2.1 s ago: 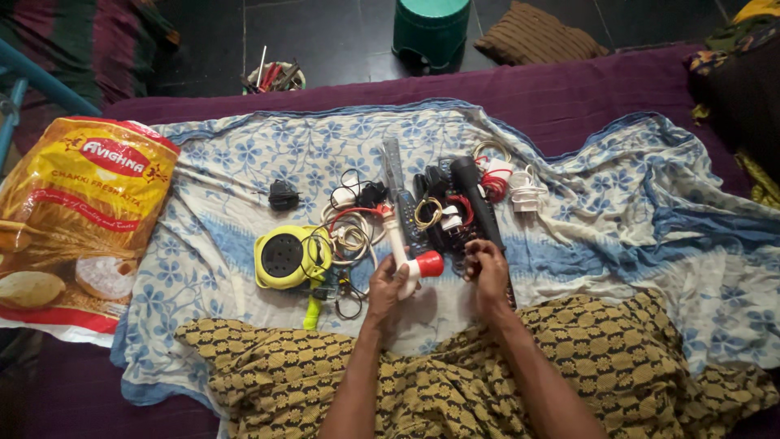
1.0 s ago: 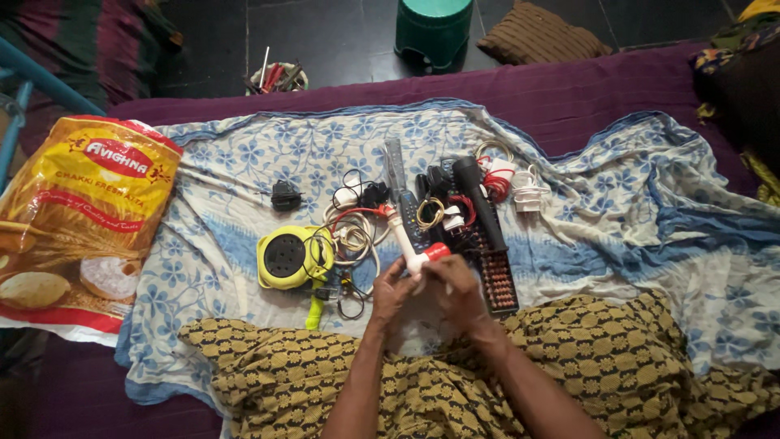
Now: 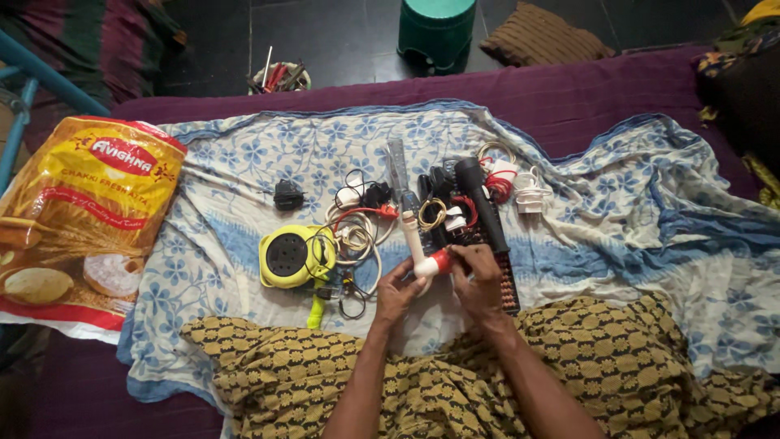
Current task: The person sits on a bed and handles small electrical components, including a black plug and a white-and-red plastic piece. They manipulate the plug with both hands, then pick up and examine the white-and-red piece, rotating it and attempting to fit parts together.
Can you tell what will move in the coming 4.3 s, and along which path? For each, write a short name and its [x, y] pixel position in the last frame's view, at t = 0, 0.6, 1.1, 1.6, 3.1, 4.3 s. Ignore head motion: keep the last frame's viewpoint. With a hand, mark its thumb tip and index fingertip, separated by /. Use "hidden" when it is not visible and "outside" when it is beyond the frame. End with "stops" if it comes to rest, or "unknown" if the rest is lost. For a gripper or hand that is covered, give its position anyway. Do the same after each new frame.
thin cream charging cable: [353, 235] [353, 235] [353, 235] [353, 235] [353, 235] [334, 251]
left hand: [424, 280]/[418, 256] [421, 279]/[416, 258] [419, 274]/[409, 255] [417, 271]/[407, 257] [370, 302]/[371, 292] [328, 275]/[333, 255]
right hand: [452, 260]/[452, 246] [436, 276]/[436, 262] [437, 275]/[435, 262] [439, 279]/[428, 264] [431, 291]/[423, 277] [429, 292]/[422, 277]

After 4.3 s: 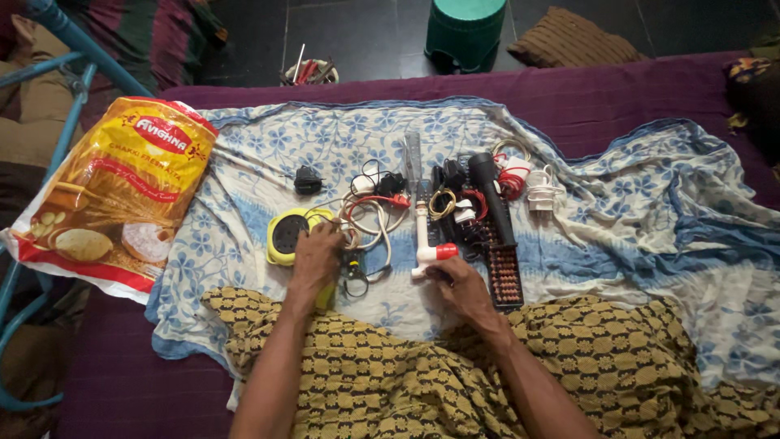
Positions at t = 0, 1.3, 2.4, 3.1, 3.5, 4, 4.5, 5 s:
thin cream charging cable: [347, 235] [376, 241] [421, 248] [433, 253] [434, 252] [437, 257] [435, 267] [433, 264]
left hand: [339, 257]/[346, 239] [364, 248]/[370, 244] [406, 254]/[415, 249] [417, 258]/[425, 255] [420, 257]/[426, 255] [419, 259]/[430, 260] [421, 258]/[426, 251] [420, 258]/[425, 244]
right hand: [434, 280]/[429, 266] [427, 290]/[421, 280] [416, 332]/[418, 337] [442, 270]/[439, 258] [449, 260]/[445, 257] stops

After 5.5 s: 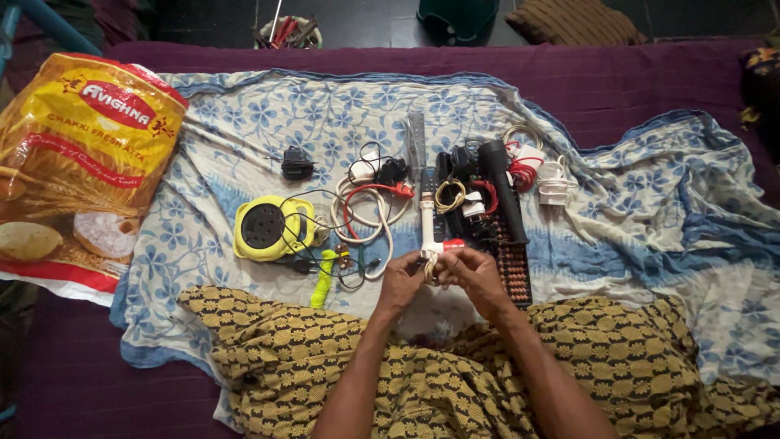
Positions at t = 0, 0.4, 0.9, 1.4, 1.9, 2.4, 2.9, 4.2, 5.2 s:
thin cream charging cable: [431, 265] [431, 259] [429, 264] [436, 259] [443, 259] [445, 265] [440, 263] [445, 263] [445, 254]
right hand: [448, 259]/[442, 258] [435, 270]/[437, 250] [433, 276]/[431, 258] [450, 256]/[446, 251] [458, 252]/[457, 244] [457, 254]/[453, 247] [455, 254]/[454, 230] [491, 233]/[485, 226] [460, 252]/[462, 240]

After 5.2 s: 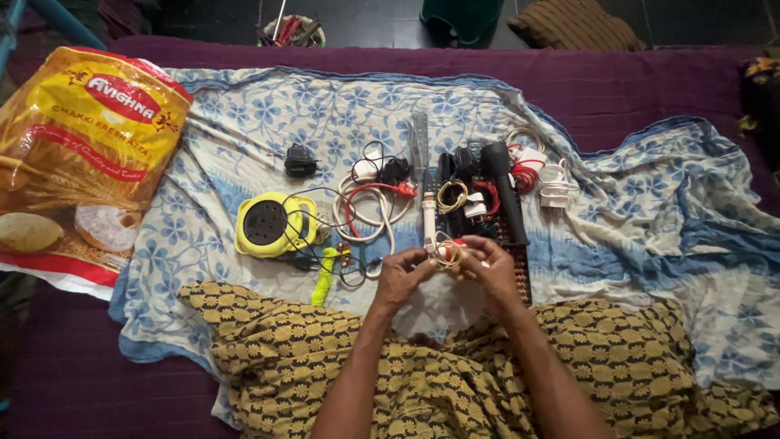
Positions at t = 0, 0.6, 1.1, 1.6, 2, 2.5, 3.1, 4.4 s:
thin cream charging cable: [446, 254] [442, 259] [450, 261] [453, 249] [442, 258] [455, 253] [438, 236] [428, 255]
left hand: [434, 263]/[435, 256] [441, 268]/[441, 258] [435, 270]/[434, 264] [406, 244]/[409, 242] [422, 249]/[425, 247] [433, 259]/[437, 257] [353, 237]/[360, 237] [420, 258]/[428, 255]
right hand: [461, 251]/[462, 240] [443, 263]/[445, 255] [483, 241]/[473, 235] [502, 233]/[491, 248] [471, 245]/[479, 241] [463, 253]/[466, 237] [492, 248]/[492, 231] [450, 265]/[441, 260]

